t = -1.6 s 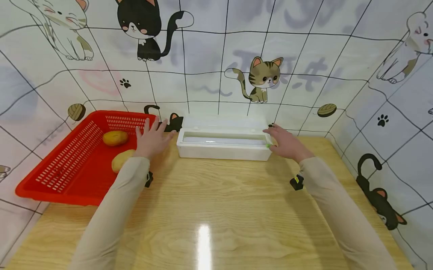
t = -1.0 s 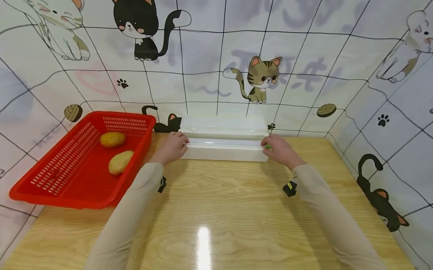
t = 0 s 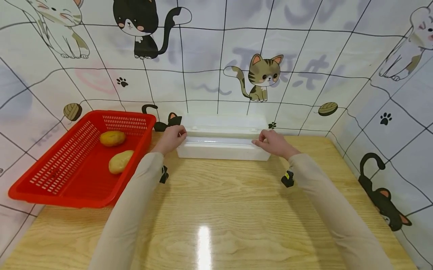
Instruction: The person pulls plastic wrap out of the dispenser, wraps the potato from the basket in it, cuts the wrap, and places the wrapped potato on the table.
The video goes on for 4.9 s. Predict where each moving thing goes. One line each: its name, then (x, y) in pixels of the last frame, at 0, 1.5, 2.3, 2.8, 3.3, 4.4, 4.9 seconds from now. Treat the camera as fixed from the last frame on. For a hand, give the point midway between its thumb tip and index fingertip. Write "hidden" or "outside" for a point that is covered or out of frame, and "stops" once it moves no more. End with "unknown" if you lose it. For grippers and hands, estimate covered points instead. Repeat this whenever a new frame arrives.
clear plastic wrap sheet: (221, 143) (224, 136) (224, 129) (224, 126) (224, 121) (224, 110) (225, 108)
left hand: (188, 135) (187, 123) (187, 110) (185, 102) (182, 94) (179, 74) (177, 66)
right hand: (261, 142) (263, 123) (267, 114) (269, 106) (271, 98) (278, 79) (281, 70)

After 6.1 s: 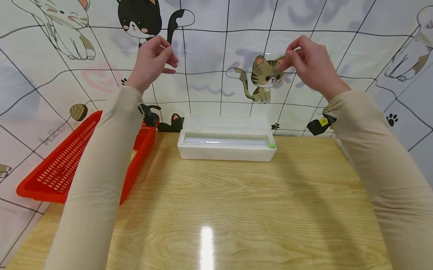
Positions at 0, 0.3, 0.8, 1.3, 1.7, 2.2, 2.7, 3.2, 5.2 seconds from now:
clear plastic wrap sheet: (227, 100) (228, 99) (226, 115) (226, 150) (227, 175) (224, 184) (225, 188) (224, 192) (225, 191)
pale yellow potato: (133, 155) (133, 155) (133, 155) (133, 155) (133, 155) (133, 155) (133, 155) (133, 155) (126, 150)
left hand: (175, 49) (173, 50) (165, 85) (167, 147) (179, 196) (177, 220) (179, 221) (176, 215) (131, 149)
right hand: (290, 53) (292, 55) (300, 92) (296, 154) (285, 194) (273, 218) (275, 230) (271, 229) (267, 223)

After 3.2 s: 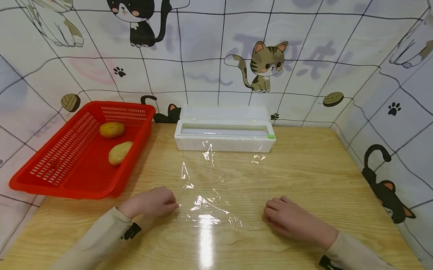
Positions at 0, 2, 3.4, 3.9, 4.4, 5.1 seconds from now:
pale yellow potato: (120, 153) (120, 144) (209, 162) (227, 180) (231, 184) (229, 187)
left hand: (174, 209) (127, 142) (211, 165) (229, 182) (234, 187) (232, 189)

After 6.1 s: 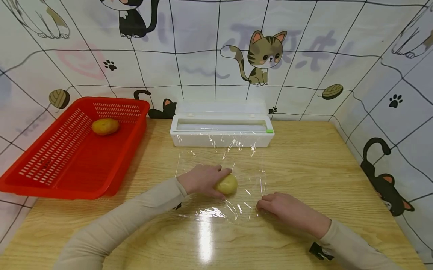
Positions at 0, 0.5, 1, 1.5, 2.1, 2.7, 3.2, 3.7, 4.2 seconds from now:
clear plastic wrap sheet: (222, 187) (222, 187) (222, 187) (222, 175) (220, 169) (221, 171) (223, 171) (221, 170) (220, 169)
left hand: (231, 187) (232, 191) (230, 189) (201, 199) (187, 207) (185, 195) (185, 190) (183, 190) (180, 183)
right hand: (263, 212) (264, 211) (263, 212) (266, 204) (268, 187) (267, 182) (267, 181) (265, 186) (262, 188)

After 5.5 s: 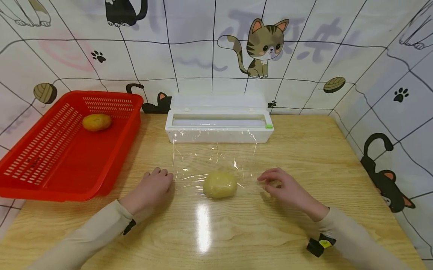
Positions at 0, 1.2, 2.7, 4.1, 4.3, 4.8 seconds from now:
clear plastic wrap sheet: (216, 168) (217, 168) (218, 164) (219, 158) stops
pale yellow potato: (220, 184) (220, 187) (220, 177) (220, 162) (219, 161) (217, 158)
left hand: (171, 187) (218, 180) (217, 177) (217, 154) (217, 154) (220, 151)
right hand: (265, 184) (228, 182) (226, 177) (229, 155) stops

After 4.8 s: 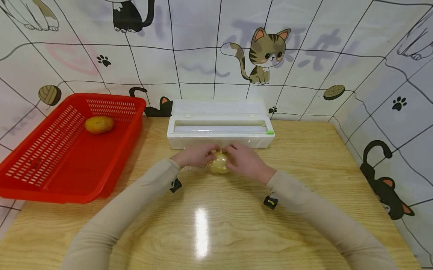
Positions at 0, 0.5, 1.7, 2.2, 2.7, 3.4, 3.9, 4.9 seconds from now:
clear plastic wrap sheet: (219, 160) (221, 160) (228, 158) (229, 160) (229, 158) (229, 159) (223, 155) (230, 158)
right hand: (228, 157) (227, 159) (258, 163) (257, 171) (257, 168) (257, 160) (227, 158) (266, 136)

